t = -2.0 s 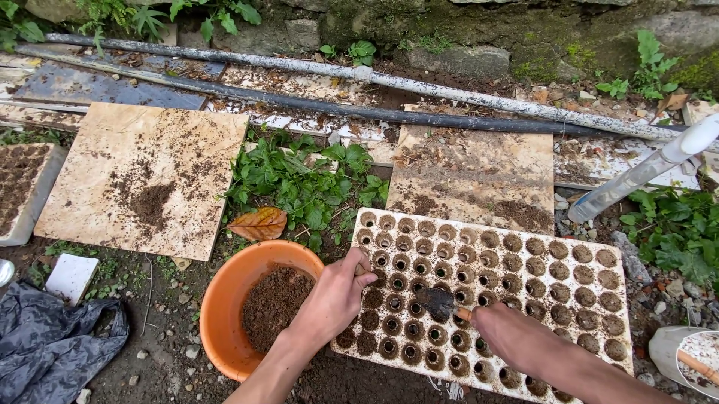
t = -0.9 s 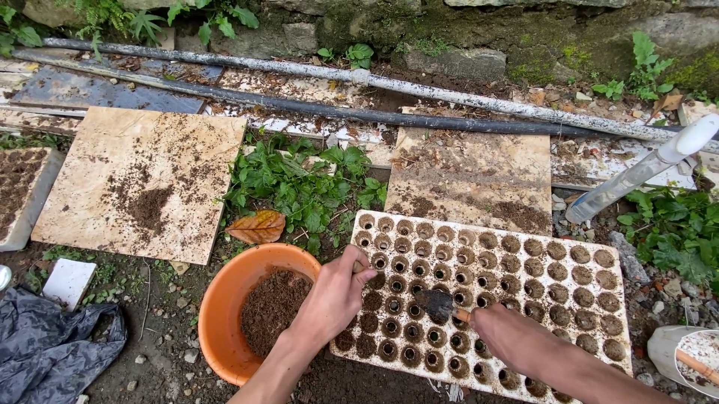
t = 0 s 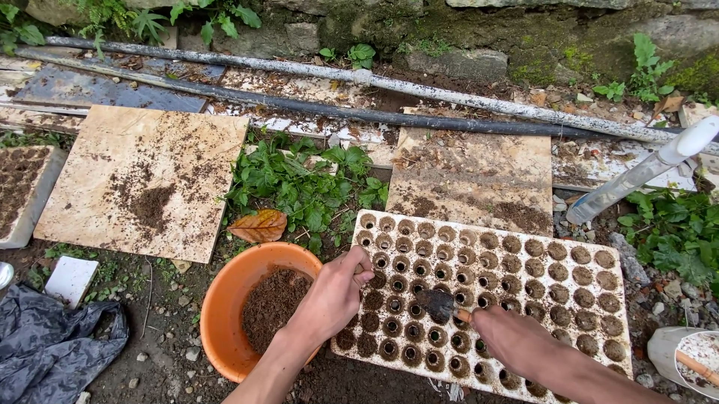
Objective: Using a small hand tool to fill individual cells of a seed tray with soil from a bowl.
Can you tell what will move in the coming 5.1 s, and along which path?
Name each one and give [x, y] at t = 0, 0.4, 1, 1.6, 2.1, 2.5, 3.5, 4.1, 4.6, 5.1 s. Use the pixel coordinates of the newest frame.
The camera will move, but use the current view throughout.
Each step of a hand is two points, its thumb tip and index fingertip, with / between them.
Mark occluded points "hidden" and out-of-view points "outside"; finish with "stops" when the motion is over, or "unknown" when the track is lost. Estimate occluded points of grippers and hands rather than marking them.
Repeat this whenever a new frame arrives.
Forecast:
small wooden-handled spade: [361, 270] [330, 269] [228, 301] [244, 315] [251, 319] [256, 316] [310, 246] [344, 249] stops
left hand: [342, 285]/[364, 276] [318, 269]/[324, 264] [233, 301]/[230, 303] [232, 310]/[235, 310] [232, 308]/[235, 310] [228, 305]/[232, 306] [291, 235]/[292, 237] [341, 246]/[336, 248] [344, 250]/[339, 253] [331, 259]/[345, 253]
right hand: [486, 332]/[492, 341] [483, 330]/[490, 341] [475, 330]/[474, 334] [475, 332]/[487, 343] [477, 334]/[482, 337] [475, 336]/[477, 335] [474, 332]/[487, 345] stops

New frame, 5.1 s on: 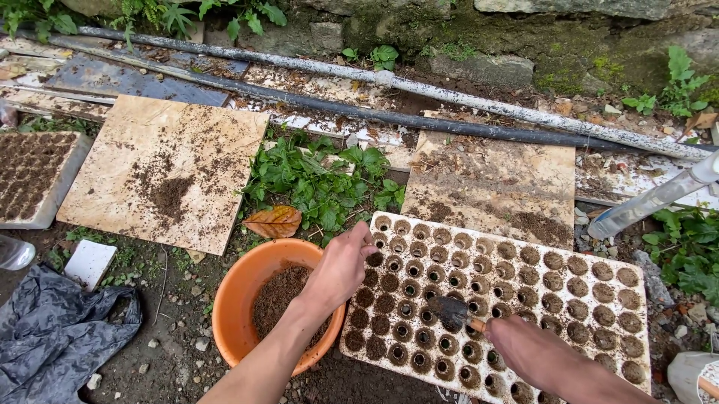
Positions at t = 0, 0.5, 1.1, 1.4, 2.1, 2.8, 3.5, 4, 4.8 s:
small wooden-handled spade: [366, 249] [367, 249] [321, 233] [263, 288] [259, 315] [257, 320] [264, 319] [270, 317] [259, 311]
small pointed trowel with wooden handle: [465, 319] [464, 320] [462, 317] [458, 321] stops
left hand: [349, 256]/[364, 252] [350, 256]/[368, 250] [324, 232]/[324, 232] [265, 289]/[264, 289] [256, 311]/[257, 311] [248, 309]/[250, 312] [257, 308]/[256, 312] [264, 308]/[264, 311] [241, 299]/[244, 304]
right hand: [493, 340]/[506, 357] [491, 339]/[503, 355] [489, 340]/[501, 356] [483, 341]/[494, 356] [486, 347]/[495, 358] [481, 346]/[491, 355] [477, 349]/[489, 362] [479, 344]/[491, 358] [485, 344]/[495, 358]

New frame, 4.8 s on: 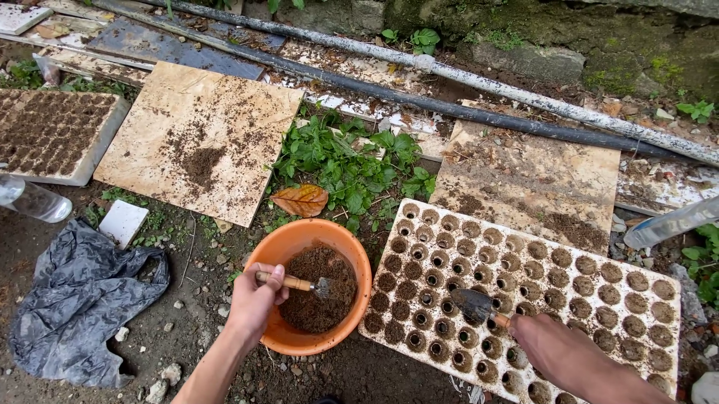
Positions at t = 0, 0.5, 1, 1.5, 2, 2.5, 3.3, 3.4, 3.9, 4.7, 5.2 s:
small wooden-handled spade: [297, 283] [291, 255] [355, 231] [385, 223] [396, 230] stops
left hand: [280, 269]/[282, 275] [267, 242]/[269, 246] [336, 217]/[336, 220] [383, 222]/[380, 221] [397, 233]/[393, 235] [391, 234]/[393, 238] [387, 238]/[396, 242] [393, 231]/[395, 236] [389, 238]/[394, 241] [395, 232]/[393, 235] [393, 231]/[392, 233]

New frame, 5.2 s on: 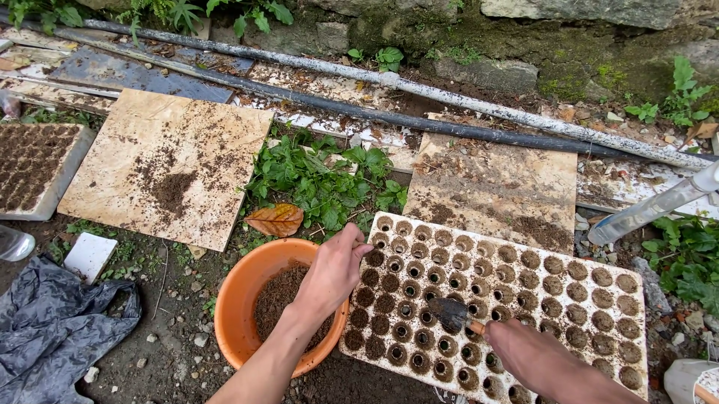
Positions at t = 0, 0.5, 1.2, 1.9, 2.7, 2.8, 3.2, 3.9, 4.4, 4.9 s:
small wooden-handled spade: [363, 249] [360, 247] [360, 253] [268, 295] [271, 307] [276, 312] [270, 304] [283, 310] [290, 317] [289, 310]
left hand: [359, 248]/[357, 250] [356, 244]/[351, 250] [354, 255]/[354, 260] [266, 291]/[265, 295] [265, 295]/[265, 298] [268, 299]/[269, 302] [258, 290]/[258, 296] [288, 300]/[282, 303] [288, 307]/[287, 309] [285, 310]/[287, 312]
right hand: [492, 345]/[505, 360] [491, 340]/[504, 359] [492, 347]/[501, 361] [486, 352]/[491, 368] [492, 345]/[491, 363] [491, 342]/[487, 359] [491, 340]/[498, 369] [490, 340]/[497, 368] [487, 345]/[493, 360] [486, 346]/[495, 359]

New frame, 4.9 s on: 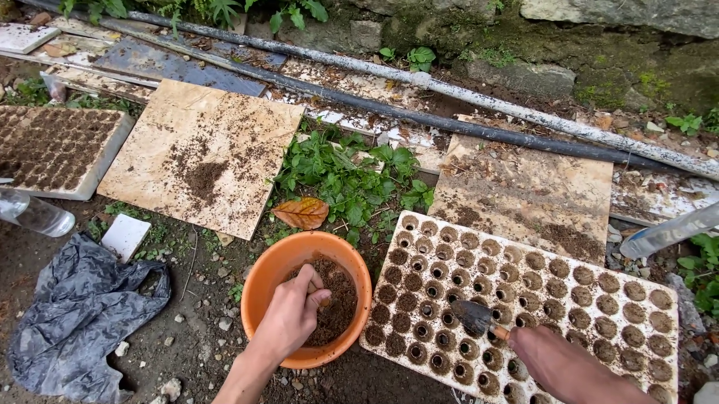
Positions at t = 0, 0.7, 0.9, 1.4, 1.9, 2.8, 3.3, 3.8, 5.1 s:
small wooden-handled spade: [322, 297] [323, 304] [323, 309] [316, 314] [324, 314] [302, 305] [288, 295] [324, 310] [304, 299]
left hand: [318, 297]/[320, 299] [324, 303]/[321, 304] [322, 304]/[320, 307] [299, 311]/[310, 310] [316, 306]/[316, 308] [300, 302]/[300, 306] [286, 294]/[287, 295] [322, 306]/[322, 309] [305, 299]/[302, 298]
right hand: [517, 348]/[525, 362] [519, 352]/[518, 349] [515, 349]/[520, 356] [516, 349]/[525, 362] stops

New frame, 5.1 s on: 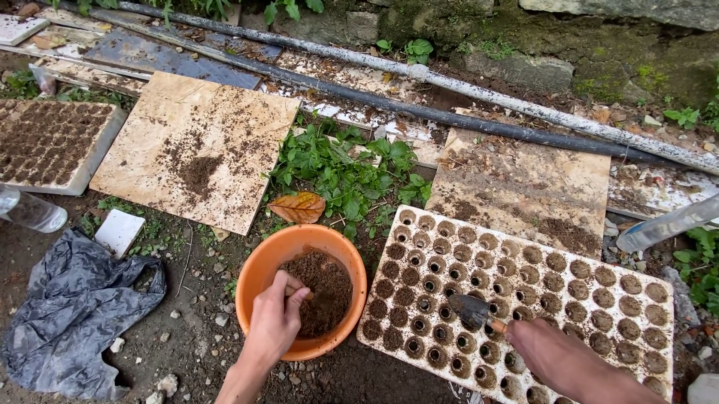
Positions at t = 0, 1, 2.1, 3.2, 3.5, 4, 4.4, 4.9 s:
small wooden-handled spade: [302, 294] [300, 296] [302, 260] [396, 246] stops
left hand: [303, 294]/[301, 293] [287, 285]/[290, 287] [276, 247]/[280, 251] [387, 242]/[392, 245] [392, 242]/[392, 244] [390, 241]/[391, 242] [387, 244]/[391, 243] [392, 239]/[390, 240]

